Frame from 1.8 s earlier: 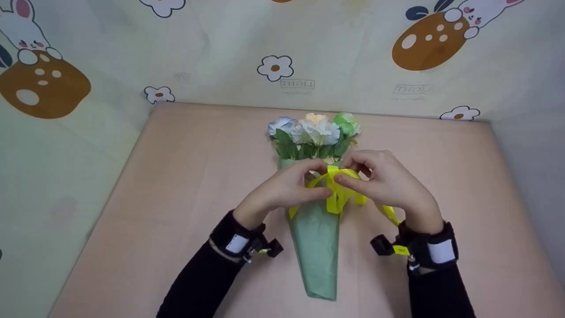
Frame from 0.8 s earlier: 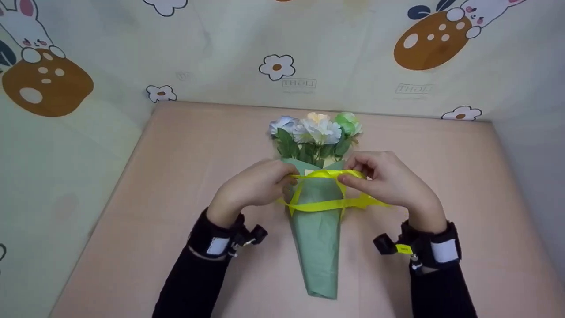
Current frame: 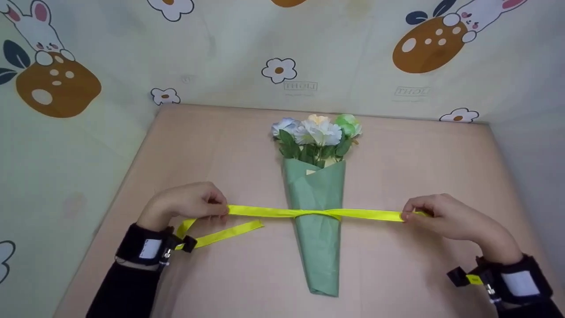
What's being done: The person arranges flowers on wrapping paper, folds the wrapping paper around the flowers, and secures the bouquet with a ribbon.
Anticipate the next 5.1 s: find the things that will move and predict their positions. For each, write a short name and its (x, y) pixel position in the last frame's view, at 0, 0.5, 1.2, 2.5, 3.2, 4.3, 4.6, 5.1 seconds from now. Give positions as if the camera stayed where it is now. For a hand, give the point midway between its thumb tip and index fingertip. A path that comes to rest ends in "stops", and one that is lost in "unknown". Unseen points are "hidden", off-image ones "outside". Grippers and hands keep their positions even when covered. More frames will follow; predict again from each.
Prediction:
yellow satin ribbon: (316, 213) (318, 213) (320, 219) stops
left hand: (224, 219) (281, 222) (291, 233) (287, 234) (270, 229) (248, 229) stops
right hand: (401, 223) (349, 221) (336, 234) (338, 238) (351, 233) (372, 233) (377, 234) (384, 232)

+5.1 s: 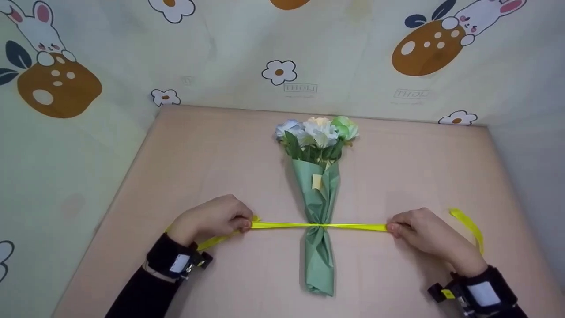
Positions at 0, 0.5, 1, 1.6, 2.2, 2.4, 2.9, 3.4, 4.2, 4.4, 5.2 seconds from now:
yellow satin ribbon: (319, 225) (319, 225) (320, 225) (319, 225) (321, 224) (321, 224) (320, 223) (320, 223) (318, 222) (317, 223) (319, 207)
left hand: (244, 231) (248, 225) (255, 226) (261, 214) (285, 169) (284, 170) (285, 172) (306, 159) (293, 152) (289, 150) (313, 168)
right hand: (383, 234) (379, 232) (359, 218) (355, 196) (370, 191) (374, 191) (371, 192) (382, 175) (305, 182) (296, 191) (338, 165)

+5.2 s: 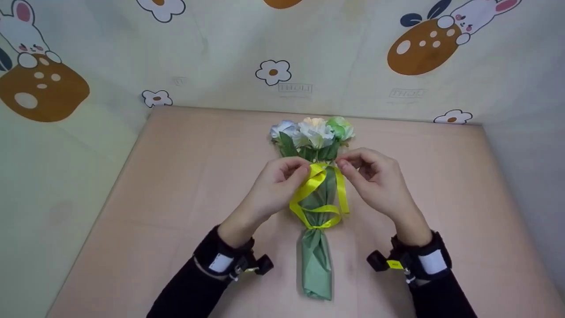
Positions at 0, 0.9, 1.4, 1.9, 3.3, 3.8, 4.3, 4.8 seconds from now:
yellow satin ribbon: (315, 210) (320, 210) (333, 208) (333, 208) (321, 214) (335, 222) (332, 198) (320, 218)
left hand: (308, 171) (319, 185) (335, 202) (332, 200) (226, 122) (327, 232) (341, 238) (328, 189)
right hand: (335, 167) (335, 181) (350, 178) (351, 183) (371, 163) (368, 164) (365, 166) (352, 181)

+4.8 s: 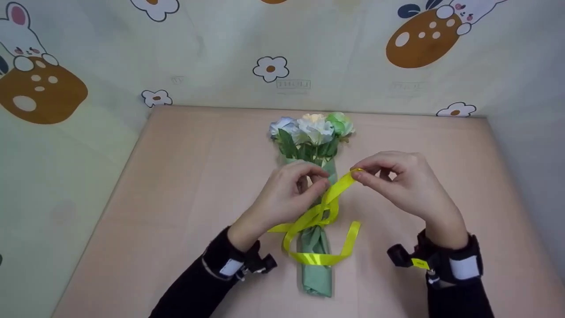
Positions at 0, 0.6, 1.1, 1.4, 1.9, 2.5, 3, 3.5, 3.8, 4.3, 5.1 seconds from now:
left hand: (325, 185) (329, 189) (320, 180) (316, 178) (318, 181) (323, 199) (321, 215) (321, 214) (322, 216) stops
right hand: (349, 177) (342, 207) (317, 263) (353, 240) (379, 236) (337, 251) (337, 245) (333, 237) (328, 229) (328, 222) (327, 221)

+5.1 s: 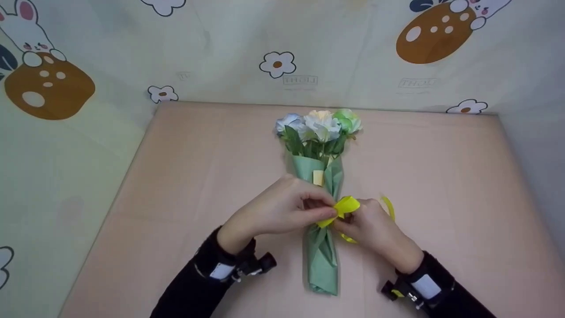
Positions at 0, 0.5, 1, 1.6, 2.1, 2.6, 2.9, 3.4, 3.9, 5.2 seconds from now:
left hand: (332, 217) (334, 219) (331, 227) (332, 229) (326, 223) (322, 222) (324, 223) (325, 183) (328, 196) (323, 204)
right hand: (333, 219) (342, 214) (341, 213) (334, 211) (340, 211) (334, 204) (334, 206) (340, 205) (349, 204) (357, 205)

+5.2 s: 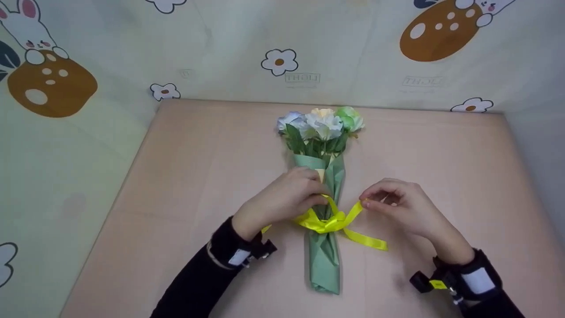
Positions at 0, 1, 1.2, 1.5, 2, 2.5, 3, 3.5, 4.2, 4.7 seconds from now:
left hand: (324, 203) (311, 212) (309, 209) (298, 209) (277, 214) (260, 213) (249, 209) (247, 207) (255, 208) (242, 216)
right hand: (358, 204) (363, 215) (365, 215) (374, 221) (389, 250) (402, 254) (413, 261) (419, 254) (415, 238) (421, 243)

